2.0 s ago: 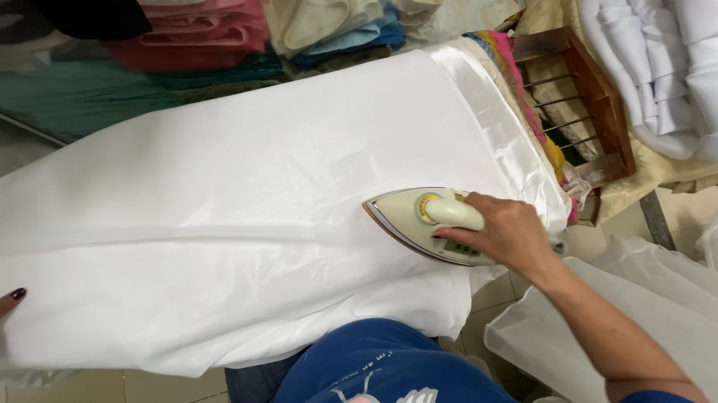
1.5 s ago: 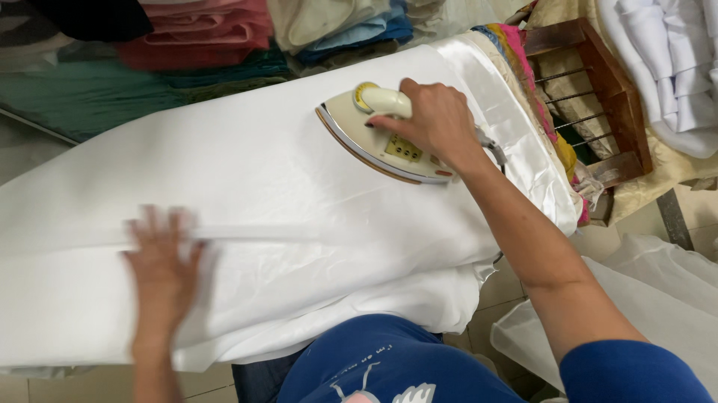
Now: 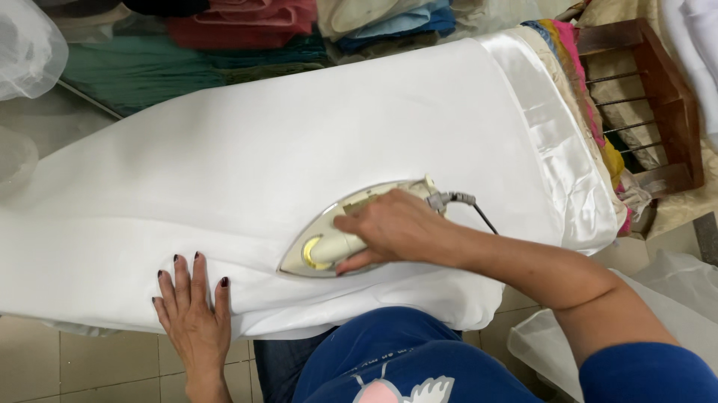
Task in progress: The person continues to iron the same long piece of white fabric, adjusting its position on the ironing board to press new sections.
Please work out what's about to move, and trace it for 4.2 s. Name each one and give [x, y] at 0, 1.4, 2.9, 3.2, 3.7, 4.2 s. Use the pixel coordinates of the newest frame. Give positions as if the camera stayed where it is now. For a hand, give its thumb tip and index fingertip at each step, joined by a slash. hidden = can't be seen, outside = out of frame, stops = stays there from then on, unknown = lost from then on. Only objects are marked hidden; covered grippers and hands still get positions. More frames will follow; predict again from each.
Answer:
cream electric iron: [359, 229] [451, 177] [378, 140] [375, 208] [343, 132] [400, 202]
left hand: [223, 291]/[200, 264] [262, 275]/[233, 246] [293, 262]/[275, 233] [281, 260]/[266, 235] [268, 263]/[246, 238] [277, 263]/[252, 237]
right hand: [338, 274]/[354, 233] [430, 174]/[462, 164] [355, 152]/[386, 126] [357, 240]/[384, 205] [314, 147]/[348, 115] [376, 218]/[407, 190]

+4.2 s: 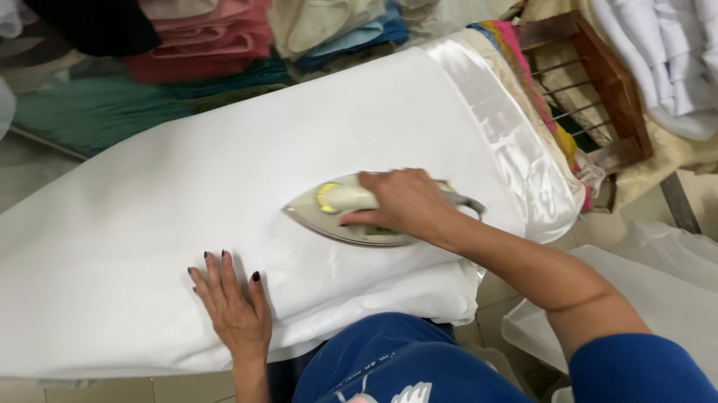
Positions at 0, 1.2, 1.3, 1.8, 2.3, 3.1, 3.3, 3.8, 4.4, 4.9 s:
cream electric iron: [366, 208] [513, 133] [531, 167] [508, 122] [528, 135] [458, 240] [427, 172] [387, 123] [559, 155] [546, 144]
left hand: [254, 283]/[226, 261] [257, 278]/[237, 257] [257, 277]/[237, 257] [255, 276]/[236, 257] [255, 279]/[235, 258] [256, 277]/[236, 257] [256, 277]/[235, 257] [251, 280]/[229, 259] [284, 226]/[270, 206] [444, 132]/[464, 111]
right hand: [344, 226]/[372, 196] [498, 117]/[533, 91] [515, 157]/[556, 137] [493, 104]/[539, 107] [510, 117]/[553, 125] [444, 263]/[476, 237] [408, 177]/[445, 166] [360, 129]/[387, 103] [545, 139]/[593, 144] [531, 134]/[570, 133]

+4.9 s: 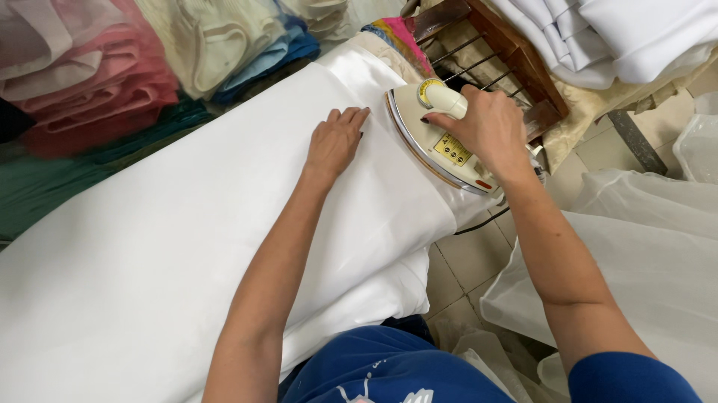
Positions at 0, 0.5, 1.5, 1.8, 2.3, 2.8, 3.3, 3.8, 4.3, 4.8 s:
cream electric iron: [447, 132] [443, 137] [328, 129] [302, 127] [371, 208] [330, 75] [287, 102] [393, 57] [500, 74] [499, 74]
long white fabric: [230, 241] [225, 239] [237, 265] [233, 268] [238, 267] [195, 268] [196, 265] [201, 269] [232, 241] [281, 228]
left hand: [359, 139]/[373, 115] [336, 154]/[335, 151] [231, 227]/[240, 222] [219, 230]/[225, 224] [228, 225]/[236, 219] [285, 207]/[292, 200] [284, 214]/[292, 207] [290, 209]/[296, 201] [352, 116]/[354, 116] [324, 108]/[336, 95]
right hand: [428, 127]/[466, 117] [421, 136]/[455, 118] [300, 132]/[326, 111] [269, 135]/[297, 105] [355, 222]/[384, 196] [289, 63]/[332, 56] [237, 101]/[274, 72] [358, 40]/[394, 30] [474, 44]/[522, 52] [445, 161]/[461, 163]

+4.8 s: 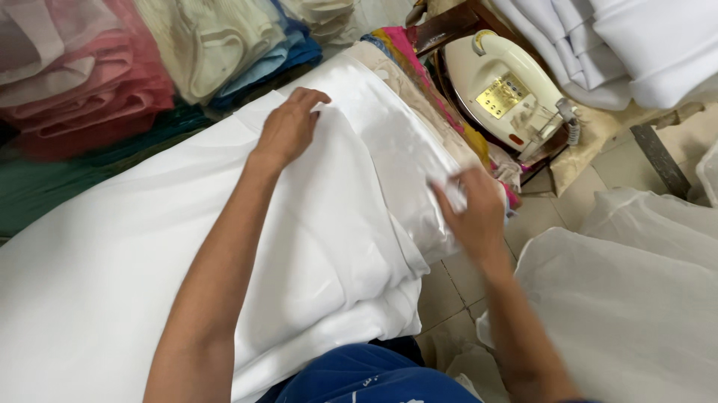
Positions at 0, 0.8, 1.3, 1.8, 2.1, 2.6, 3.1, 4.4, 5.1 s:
cream electric iron: [503, 94] [503, 94] [503, 94] [503, 94] [490, 89] [494, 80] [334, 249] [259, 290] [156, 270]
long white fabric: [269, 241] [267, 228] [295, 227] [240, 245] stops
left hand: [314, 122]/[327, 108] [295, 87]/[293, 90] [322, 73]/[328, 71] [388, 215]/[368, 174] [387, 335]/[396, 296] [172, 355]/[165, 335] [162, 344]/[165, 338] [123, 380]/[98, 369] outside/[68, 400]
right hand: [436, 185]/[453, 188] [476, 264]/[473, 267] [465, 257]/[463, 262] [572, 133]/[581, 136] [481, 56]/[511, 55] [484, 63]/[514, 65] [335, 271]/[350, 235] [254, 337]/[264, 292] [145, 307]/[152, 256]

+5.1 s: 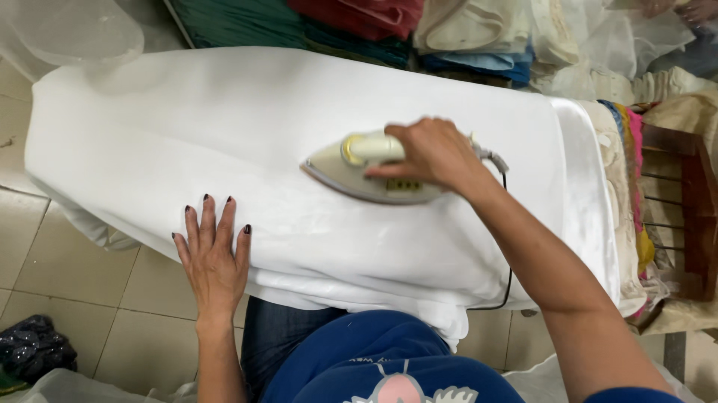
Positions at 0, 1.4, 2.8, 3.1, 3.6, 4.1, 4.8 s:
cream electric iron: [384, 166] [278, 217] [190, 142] [292, 92] [356, 193] [296, 163] [274, 202]
left hand: [249, 235]/[233, 208] [148, 247]/[129, 219] [101, 294]/[76, 273] [151, 275]/[130, 252] [186, 247]/[168, 218] [193, 237]/[166, 211] [160, 245]/[151, 218]
right hand: [371, 188]/[391, 153] [252, 248]/[281, 212] [138, 146]/[177, 129] [256, 80]/[300, 70] [342, 213]/[367, 179] [267, 183]/[297, 148] [246, 232]/[273, 194]

